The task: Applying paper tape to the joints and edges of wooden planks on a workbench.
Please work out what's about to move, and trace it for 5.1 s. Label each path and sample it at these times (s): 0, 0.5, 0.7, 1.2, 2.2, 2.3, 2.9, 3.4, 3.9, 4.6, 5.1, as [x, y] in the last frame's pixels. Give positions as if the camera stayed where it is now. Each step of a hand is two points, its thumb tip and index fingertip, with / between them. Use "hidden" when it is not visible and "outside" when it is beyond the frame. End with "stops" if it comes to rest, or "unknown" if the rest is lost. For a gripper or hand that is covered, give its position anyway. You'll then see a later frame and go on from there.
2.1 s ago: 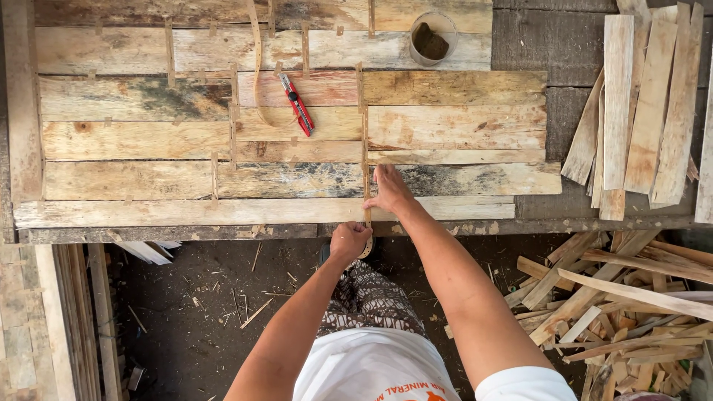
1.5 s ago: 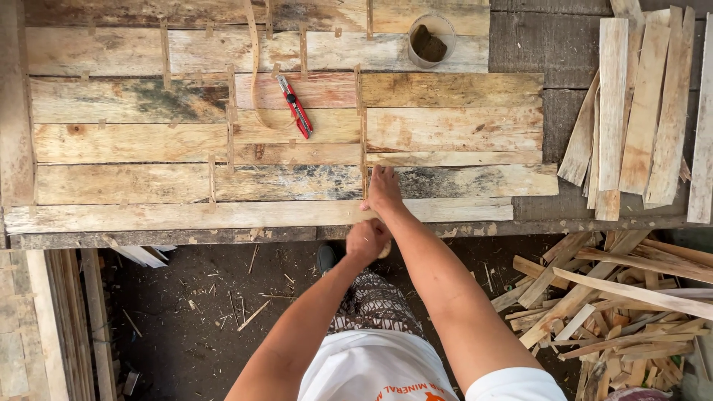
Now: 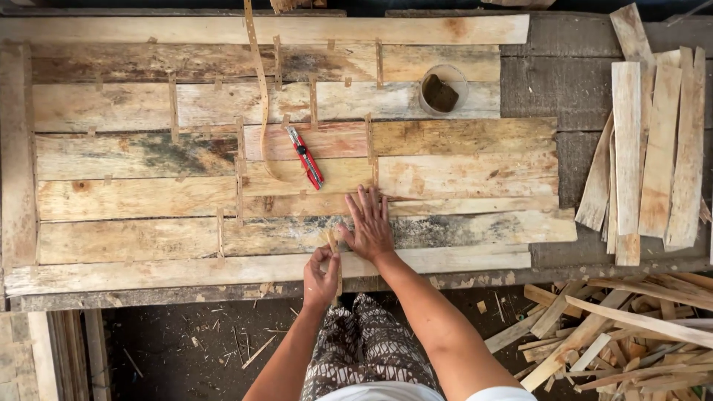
strip of brown paper tape: [336, 262] [333, 275] [330, 274] [331, 257] [333, 288] [329, 289] [298, 263] stops
left hand: [337, 254]/[336, 260] [329, 250]/[325, 252] [328, 250]/[323, 252] [329, 267]/[328, 270] [334, 284]/[332, 294] [328, 283]/[327, 295] [295, 268]/[290, 272] [297, 268]/[296, 271] [297, 267]/[295, 270] [296, 267]/[292, 270] [302, 270]/[294, 273]
right hand: [338, 227]/[349, 193] [339, 228]/[348, 195] [344, 218]/[357, 188] [342, 235]/[337, 234] [341, 260]/[344, 261] [335, 260]/[340, 260] [308, 248]/[312, 247] [301, 249]/[308, 248] [303, 247]/[309, 246] [302, 251]/[317, 240] [298, 259]/[317, 243]

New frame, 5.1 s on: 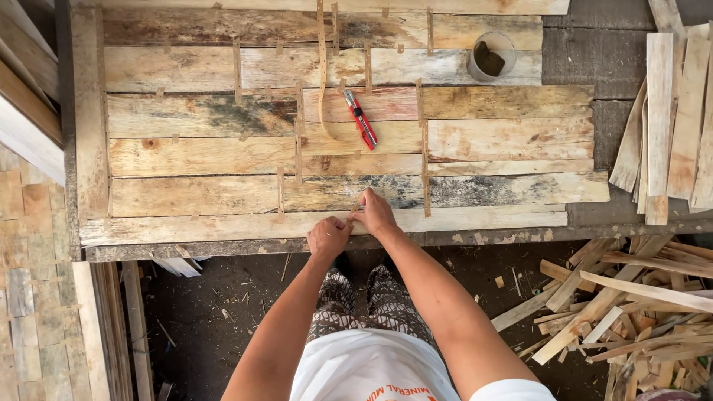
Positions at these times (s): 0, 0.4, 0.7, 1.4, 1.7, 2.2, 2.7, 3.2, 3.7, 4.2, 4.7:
strip of brown paper tape: [348, 223] [332, 238] [314, 257] [297, 249] [288, 260] [288, 246] [285, 252] [285, 253] [285, 255] [285, 256] [283, 261]
left hand: [352, 227]/[343, 231] [351, 229]/[347, 229] [360, 240]/[356, 241] [337, 228]/[333, 226] [338, 228]/[333, 227] [336, 229]/[332, 227] [335, 230]/[331, 228] [340, 236]/[336, 233] stops
right hand: [347, 218]/[366, 202] [348, 211]/[364, 198] [349, 216]/[366, 197] [350, 213]/[364, 197] [351, 213]/[364, 201] [348, 201]/[364, 199] [346, 203]/[363, 201] [348, 218]/[367, 203] [347, 222]/[365, 201] [349, 208]/[365, 204] [356, 194]/[369, 200]

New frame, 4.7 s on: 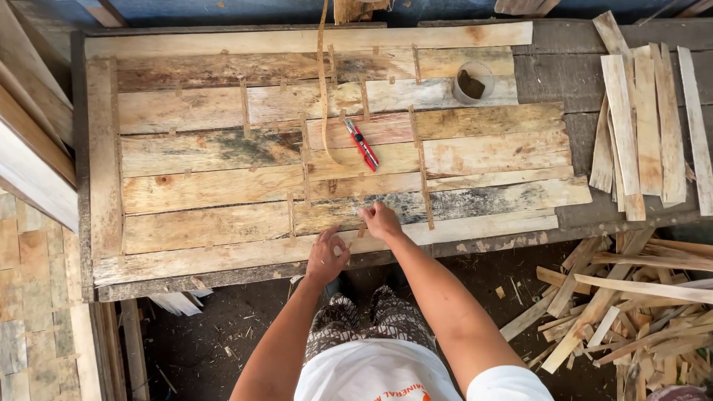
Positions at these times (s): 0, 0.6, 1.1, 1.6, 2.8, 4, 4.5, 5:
strip of brown paper tape: [296, 280] hidden hidden hidden [378, 267] [416, 225] [427, 207] [465, 198]
clear plastic cup with brown sponge: [474, 84] [474, 84] [474, 84] [474, 84] [474, 84] [474, 84] [474, 84] [468, 105]
left hand: [347, 252]/[343, 251] [336, 244]/[331, 243] [330, 231]/[328, 234] [329, 230]/[327, 233] [426, 224]/[421, 224] [436, 185]/[433, 192] [433, 167]/[434, 172] [464, 150]/[464, 156]
right hand: [360, 210]/[373, 215] [330, 208]/[332, 183] [334, 207]/[337, 183] [331, 207]/[336, 181] [423, 221]/[423, 214] [451, 174]/[455, 165] [472, 118]/[474, 115] [466, 119]/[465, 110]

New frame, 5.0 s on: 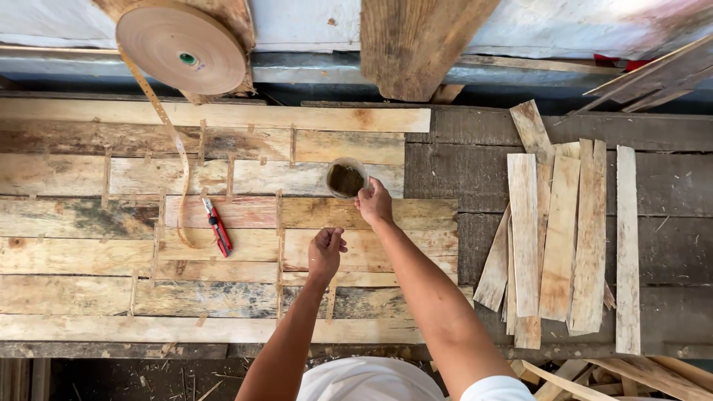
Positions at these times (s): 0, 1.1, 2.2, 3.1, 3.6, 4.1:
strip of brown paper tape: [332, 284] [424, 190] [420, 189] [343, 214] [336, 217] [335, 217]
clear plastic cup with brown sponge: [346, 179] [430, 173] stops
left hand: [339, 229]/[344, 234] [419, 195]/[415, 203] [418, 194]/[415, 203] [341, 220]/[344, 225] [334, 220]/[338, 228] [333, 217]/[336, 225]
right hand: [360, 189]/[365, 176] [431, 183]/[434, 184] [425, 178]/[448, 175] [370, 186]/[371, 186] [353, 188]/[356, 192] [348, 191]/[357, 196]

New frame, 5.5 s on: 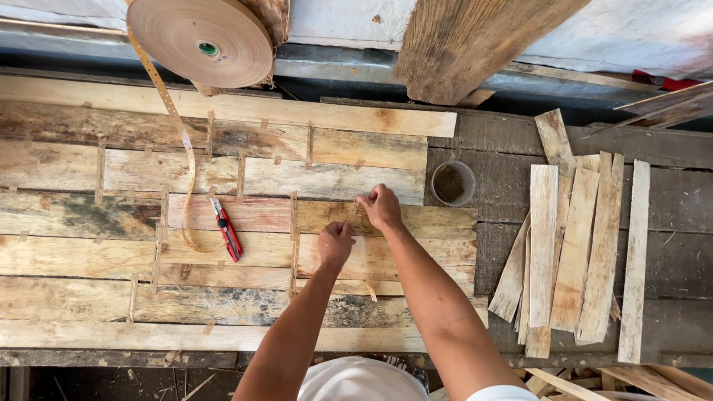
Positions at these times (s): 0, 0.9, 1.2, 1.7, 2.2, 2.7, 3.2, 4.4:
strip of brown paper tape: [350, 226] [351, 226] [351, 226] [352, 224] [353, 224] [352, 225] [352, 291] [349, 276]
left hand: [348, 222]/[351, 232] [350, 222]/[351, 233] [351, 223]/[352, 233] [351, 222]/[353, 233] [351, 223]/[353, 232] [353, 220]/[352, 231] [374, 233]/[371, 232] [351, 229]/[347, 225]

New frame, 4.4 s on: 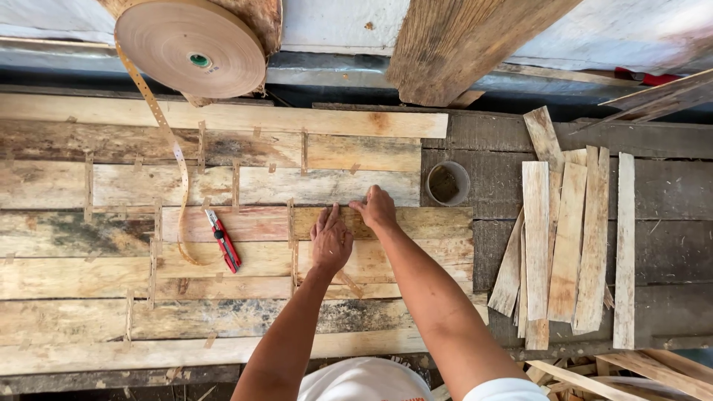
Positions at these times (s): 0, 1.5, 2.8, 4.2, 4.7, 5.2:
strip of brown paper tape: [348, 281] [344, 282] [341, 277] [360, 252] [392, 247] [424, 214]
left hand: [348, 234]/[344, 229] [345, 236]/[342, 236] [342, 233]/[339, 232] [358, 250]/[349, 243] [388, 249]/[386, 251] [418, 223]/[415, 234]
right hand: [348, 205]/[371, 201] [346, 210]/[367, 203] [348, 200]/[367, 204] [371, 252]/[373, 250] [399, 246]/[406, 235] [429, 212]/[431, 214]

